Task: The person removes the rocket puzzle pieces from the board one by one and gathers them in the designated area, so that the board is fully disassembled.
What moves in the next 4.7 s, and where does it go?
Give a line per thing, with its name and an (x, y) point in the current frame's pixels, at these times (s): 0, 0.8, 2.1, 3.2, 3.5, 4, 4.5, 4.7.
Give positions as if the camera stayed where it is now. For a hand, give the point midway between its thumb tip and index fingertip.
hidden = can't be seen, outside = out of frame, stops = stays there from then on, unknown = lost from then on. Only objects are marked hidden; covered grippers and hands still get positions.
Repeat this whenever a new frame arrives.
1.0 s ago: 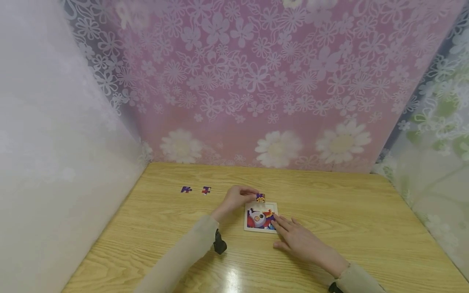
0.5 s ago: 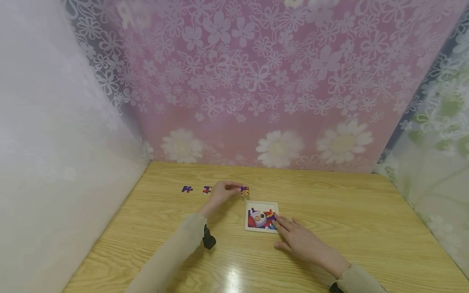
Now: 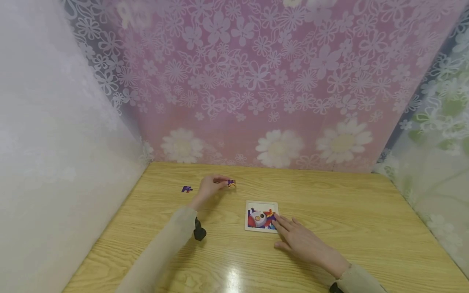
left hand: (234, 181) (233, 187) (239, 185) (257, 201) (257, 201) (259, 199) (259, 203) (258, 205)

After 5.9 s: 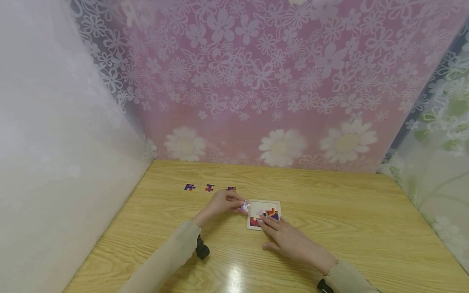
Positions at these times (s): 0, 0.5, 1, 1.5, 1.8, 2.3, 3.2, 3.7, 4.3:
white and purple puzzle piece: (245, 208) (231, 205) (215, 201) (199, 200) (190, 199) (182, 200) stops
left hand: (249, 202) (234, 200) (219, 197) (203, 195) (195, 194) (189, 195) (188, 195) (199, 186) (228, 190)

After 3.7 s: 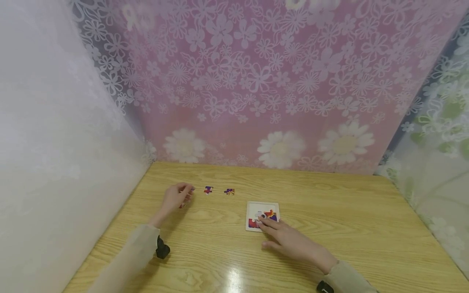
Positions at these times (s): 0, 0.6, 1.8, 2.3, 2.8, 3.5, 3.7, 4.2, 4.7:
left hand: (198, 187) (227, 191) (262, 202) (264, 204) (266, 205) (265, 211) stops

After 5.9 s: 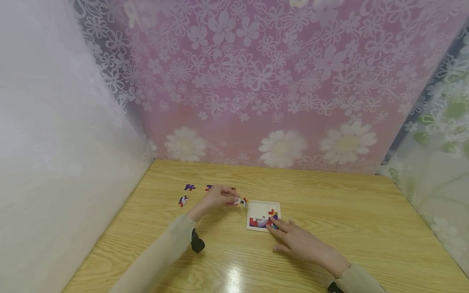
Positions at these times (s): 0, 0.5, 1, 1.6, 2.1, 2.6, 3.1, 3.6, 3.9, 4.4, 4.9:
white puzzle piece with dark porthole: (241, 202) (224, 200) (205, 197) (206, 202) stops
left hand: (243, 198) (226, 196) (208, 192) (211, 199) (213, 193) (228, 189) (252, 192) (271, 198) (276, 202) stops

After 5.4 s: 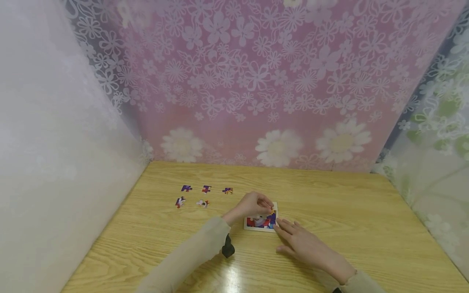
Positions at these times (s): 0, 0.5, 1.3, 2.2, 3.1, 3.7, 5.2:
red, orange and purple puzzle piece: (271, 215) (271, 213) (261, 203) (234, 194) (226, 200) (227, 203) hidden
left hand: (277, 209) (276, 208) (265, 199) (238, 190) (230, 196) (232, 201) (250, 199)

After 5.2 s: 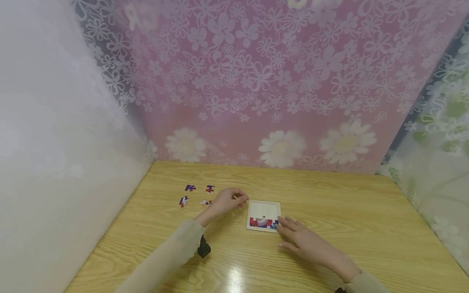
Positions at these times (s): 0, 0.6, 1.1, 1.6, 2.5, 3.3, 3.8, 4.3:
left hand: (253, 199) (259, 208) (258, 211) (260, 216) (260, 223) (260, 217) (257, 215) (249, 212)
right hand: (281, 233) (268, 234) stops

